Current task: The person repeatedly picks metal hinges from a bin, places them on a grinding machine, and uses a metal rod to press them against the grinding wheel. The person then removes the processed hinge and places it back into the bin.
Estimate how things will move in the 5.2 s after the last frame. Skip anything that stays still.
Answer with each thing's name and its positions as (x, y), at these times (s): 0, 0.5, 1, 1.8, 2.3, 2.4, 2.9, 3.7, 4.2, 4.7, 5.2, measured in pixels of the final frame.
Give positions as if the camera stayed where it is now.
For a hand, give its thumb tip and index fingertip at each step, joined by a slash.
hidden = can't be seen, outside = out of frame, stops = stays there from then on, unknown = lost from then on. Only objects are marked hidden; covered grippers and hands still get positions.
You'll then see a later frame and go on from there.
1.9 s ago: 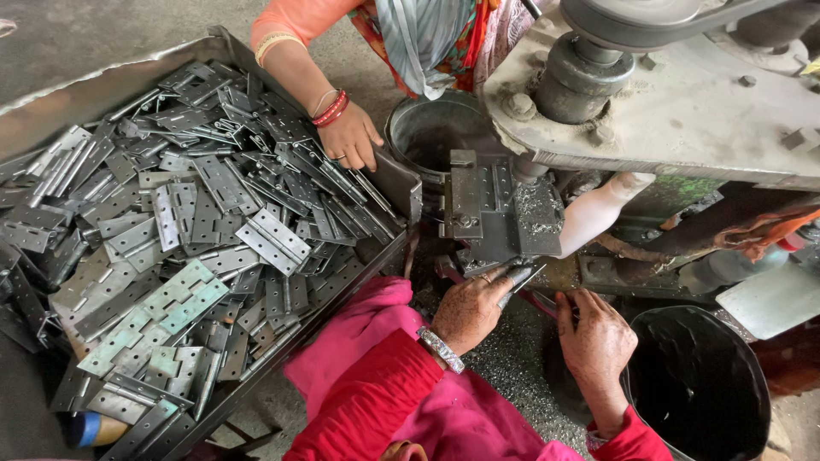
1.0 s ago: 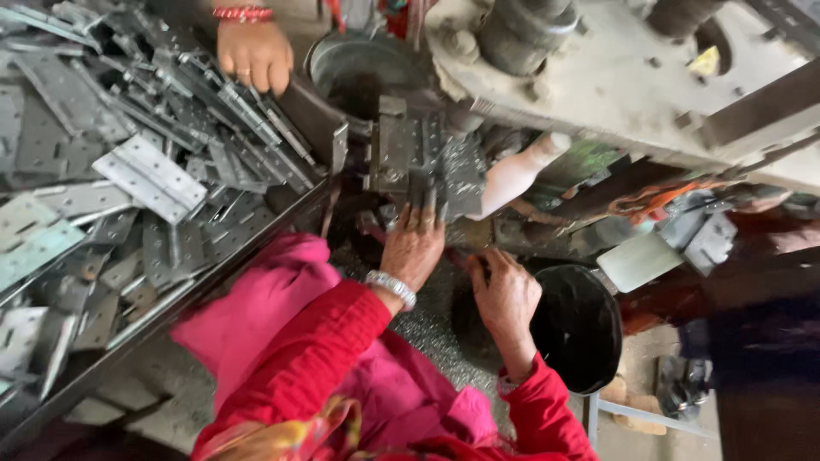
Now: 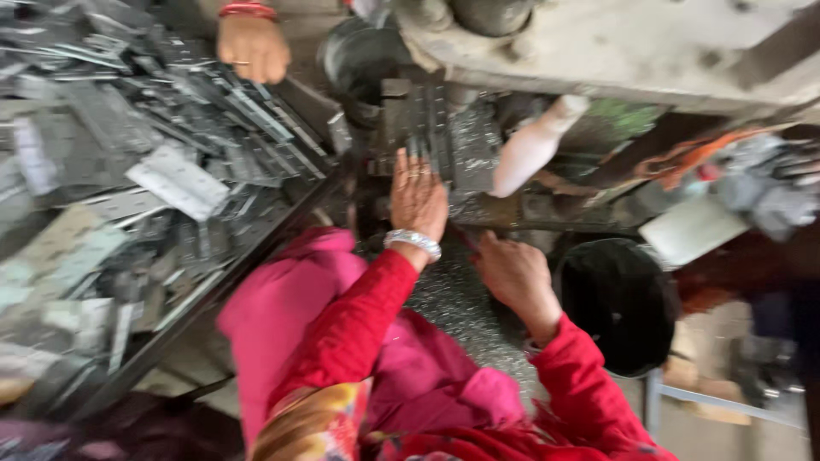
bent metal lever rod: (466, 239) (473, 248) (475, 233) (488, 238) (484, 248) (484, 267) (483, 276) (477, 245) (501, 224) (493, 227) (488, 235)
steel hinge with holes: (429, 109) (439, 104) (435, 102) (464, 108) (452, 100) (451, 97) hidden hidden hidden hidden hidden
steel hinge with holes: (433, 156) (441, 157) (442, 157) (461, 161) (450, 150) (449, 147) (445, 131) (446, 147) (457, 143) (446, 157) (449, 153)
left hand: (443, 183)/(427, 166) (443, 185)/(430, 163) (450, 188)/(439, 171) (459, 186)/(455, 174) (452, 179)/(443, 153) (451, 180)/(445, 154) (449, 160)/(443, 136) (464, 192)/(442, 159) (463, 168)/(459, 163) (457, 214)/(449, 173) (459, 210)/(450, 177)
right hand: (479, 262)/(493, 251) (473, 270)/(494, 260) (483, 244)/(501, 233) (492, 267)/(507, 243) (484, 274)/(503, 255) (484, 285)/(502, 272) (482, 292)/(499, 284) (496, 246)/(511, 232) (497, 228)/(511, 230) (492, 231)/(505, 232) (501, 230)/(515, 229)

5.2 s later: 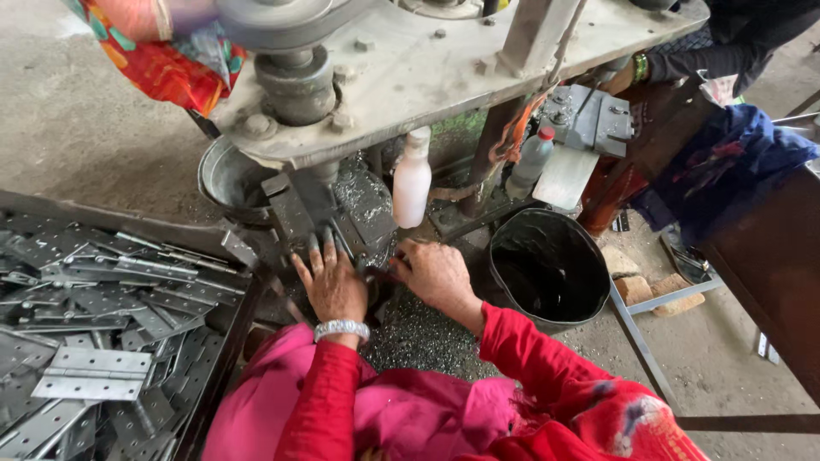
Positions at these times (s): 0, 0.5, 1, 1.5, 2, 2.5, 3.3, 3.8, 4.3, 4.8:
bent metal lever rod: (384, 271) (367, 279) (378, 278) (390, 285) (394, 282) (403, 289) (389, 279) (380, 278) (392, 281) (401, 291)
steel hinge with holes: (320, 220) (300, 218) (315, 213) (318, 211) (321, 206) (320, 215) (315, 220) (308, 212) (317, 201) (320, 207)
left hand: (354, 262)/(332, 238) (330, 253)/(318, 241) (350, 239)/(316, 225) (343, 238)/(319, 228) (350, 232)/(326, 225) (343, 247)/(332, 235) (337, 255)/(322, 231) (325, 242)/(318, 233) (334, 231)/(321, 220) (329, 228)/(318, 218)
right hand: (392, 262)/(405, 255) (375, 277)/(394, 269) (387, 284)/(398, 266) (402, 293)/(416, 282) (408, 304)/(427, 292) (411, 301)/(424, 286) (394, 292)/(403, 278) (389, 296)/(407, 276) (400, 306)/(411, 273) (413, 309)/(429, 292)

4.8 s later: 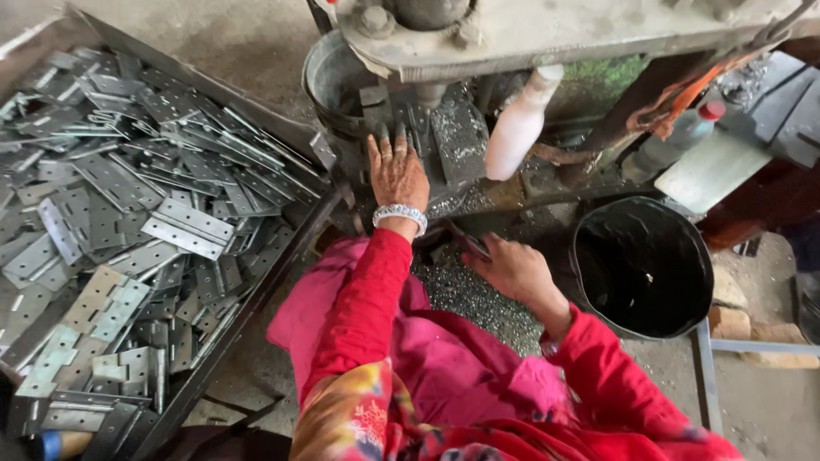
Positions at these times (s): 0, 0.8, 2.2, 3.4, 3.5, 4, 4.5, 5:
bent metal lever rod: (466, 241) (470, 254) (469, 222) (484, 221) (483, 222) (468, 217) (467, 222) (479, 258)
steel hinge with holes: (410, 128) (406, 119) (416, 109) (416, 109) (416, 109) (412, 104) stops
left hand: (414, 152)/(405, 139) (414, 147)/(408, 136) (303, 175)/(308, 169) (413, 183)/(430, 179) (423, 188)/(428, 174) (444, 182)/(419, 152) (432, 179)/(416, 160) (432, 176)/(417, 162)
right hand: (473, 262)/(494, 251) (471, 272)/(492, 265) (516, 218)/(544, 174) (524, 219)/(515, 201) (520, 228)/(513, 211) (487, 230)/(503, 222) (486, 240)/(499, 228) (487, 279)/(505, 274)

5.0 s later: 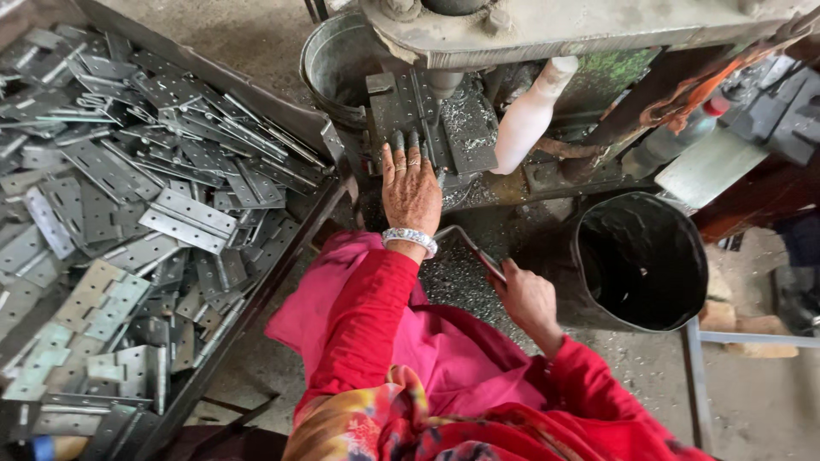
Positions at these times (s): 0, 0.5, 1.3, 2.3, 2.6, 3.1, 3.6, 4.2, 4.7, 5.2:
bent metal lever rod: (480, 255) (480, 260) (482, 258) (483, 222) (480, 225) (468, 222) (471, 224) (454, 220) (468, 222) (460, 222)
steel hinge with holes: (425, 143) (423, 142) (421, 116) (424, 136) (426, 150) (424, 141) (418, 137) (411, 144) (423, 146) (411, 137)
left hand: (437, 171)/(421, 156) (434, 166)/(423, 143) (423, 137)/(417, 119) (445, 161)/(441, 141) (440, 195)/(422, 152) (443, 180)/(423, 154) (438, 169)/(426, 156) (424, 174)/(415, 156) (427, 186)/(420, 163) (427, 171)/(412, 152)
right hand: (489, 276)/(507, 271) (483, 280)/(505, 277) (486, 279)/(503, 276) (493, 224)/(508, 223) (493, 224)/(508, 223) (489, 220)/(505, 218) (485, 214)/(499, 211) (474, 223)/(492, 222) (468, 236)/(486, 219) (467, 241)/(486, 222)

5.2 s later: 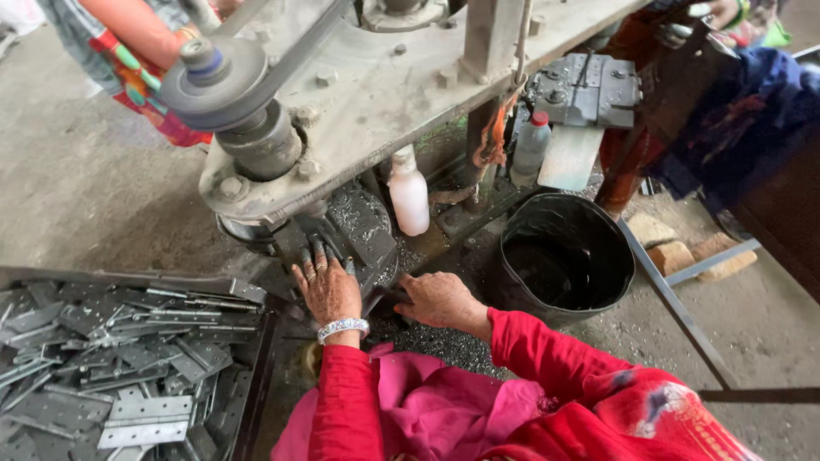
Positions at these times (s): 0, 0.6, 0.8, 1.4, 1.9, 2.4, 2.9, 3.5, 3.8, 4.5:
bent metal lever rod: (392, 293) (398, 288) (400, 285) (407, 290) (425, 299) (421, 300) (424, 303) (422, 298) (421, 301) (411, 294)
steel hinge with holes: (323, 243) (327, 242) (327, 235) (329, 237) (328, 233) (318, 231) (321, 229) (323, 227) (316, 219) (329, 238)
left hand: (347, 264)/(330, 254) (346, 260)/(331, 246) (347, 260)/(332, 247) (353, 254)/(331, 245) (350, 257)/(335, 250) (337, 249)/(326, 240) (339, 253)/(331, 245) (335, 249)/(324, 239) (334, 247)/(325, 238) (354, 261)/(340, 253)
right hand: (399, 310)/(411, 284) (408, 306)/(423, 284) (407, 304)/(421, 282) (416, 311)/(428, 281) (436, 315)/(452, 302) (432, 316)/(449, 305) (431, 322)/(450, 315) (432, 312)/(447, 299) (429, 317)/(448, 310) (419, 306)/(438, 290)

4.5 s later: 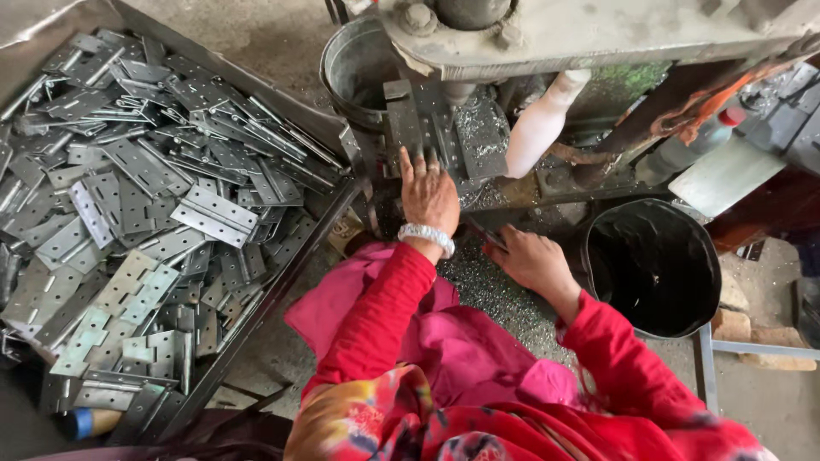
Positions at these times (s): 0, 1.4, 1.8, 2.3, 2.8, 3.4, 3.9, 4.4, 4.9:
bent metal lever rod: (484, 234) (475, 216) (482, 222) (487, 227) (487, 226) (500, 233) (490, 228) (488, 244) (490, 249)
steel hinge with holes: hidden hidden hidden hidden (307, 178) (452, 166) (443, 153) stops
left hand: (452, 174)/(438, 159) (357, 168)/(356, 176) (330, 169)/(330, 161) (327, 172)/(328, 164) (315, 185)/(302, 156) (468, 188)/(471, 166) (460, 182)/(438, 163) (452, 178)/(431, 152) (449, 175)/(434, 160)
right hand: (489, 250)/(512, 244) (498, 219)/(515, 217) (497, 228)/(512, 228) (499, 233)/(512, 227) (499, 232)/(513, 229) (499, 237)/(517, 231) (487, 253)/(510, 231) (491, 267)/(509, 258) (494, 260)/(514, 259)

